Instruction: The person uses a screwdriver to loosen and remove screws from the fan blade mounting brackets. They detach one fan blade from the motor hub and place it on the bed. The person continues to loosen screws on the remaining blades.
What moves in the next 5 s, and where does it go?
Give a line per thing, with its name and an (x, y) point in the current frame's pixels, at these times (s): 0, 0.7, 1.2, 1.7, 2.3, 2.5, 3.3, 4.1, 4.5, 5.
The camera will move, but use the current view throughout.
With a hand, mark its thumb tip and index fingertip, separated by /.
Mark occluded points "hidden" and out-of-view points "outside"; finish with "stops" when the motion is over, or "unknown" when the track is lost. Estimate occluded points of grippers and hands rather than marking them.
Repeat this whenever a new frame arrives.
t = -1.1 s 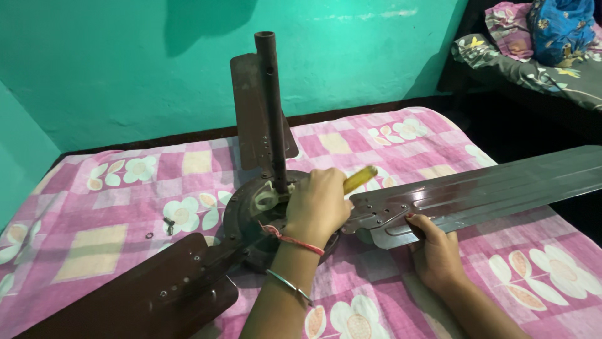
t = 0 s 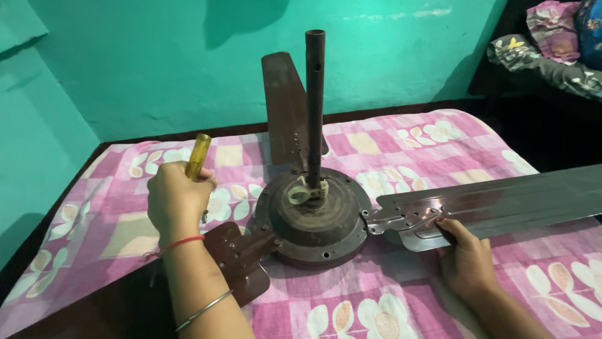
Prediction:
yellow-handled screwdriver: (193, 169) (390, 223) (348, 304) stops
brown fan blade: (503, 204) (534, 193) (583, 171) (489, 123) (210, 47) (127, 61) (139, 217) (146, 217) stops
left hand: (214, 182)/(207, 180) (373, 247)/(378, 221) (417, 228)/(410, 213) (430, 136)/(398, 124) (126, 79)/(118, 52) (41, 103)/(19, 72) (88, 246)/(83, 230) (171, 233)/(168, 228) (302, 295)/(264, 221) (264, 273)/(266, 212)
right hand: (445, 242)/(437, 223) (460, 217)/(455, 213) (528, 197)/(525, 189) (500, 166)/(489, 152) (194, 127)/(213, 88) (147, 168)/(162, 116) (180, 273)/(176, 245) (283, 265)/(269, 232) (351, 259)/(345, 219) (360, 262)/(367, 214)

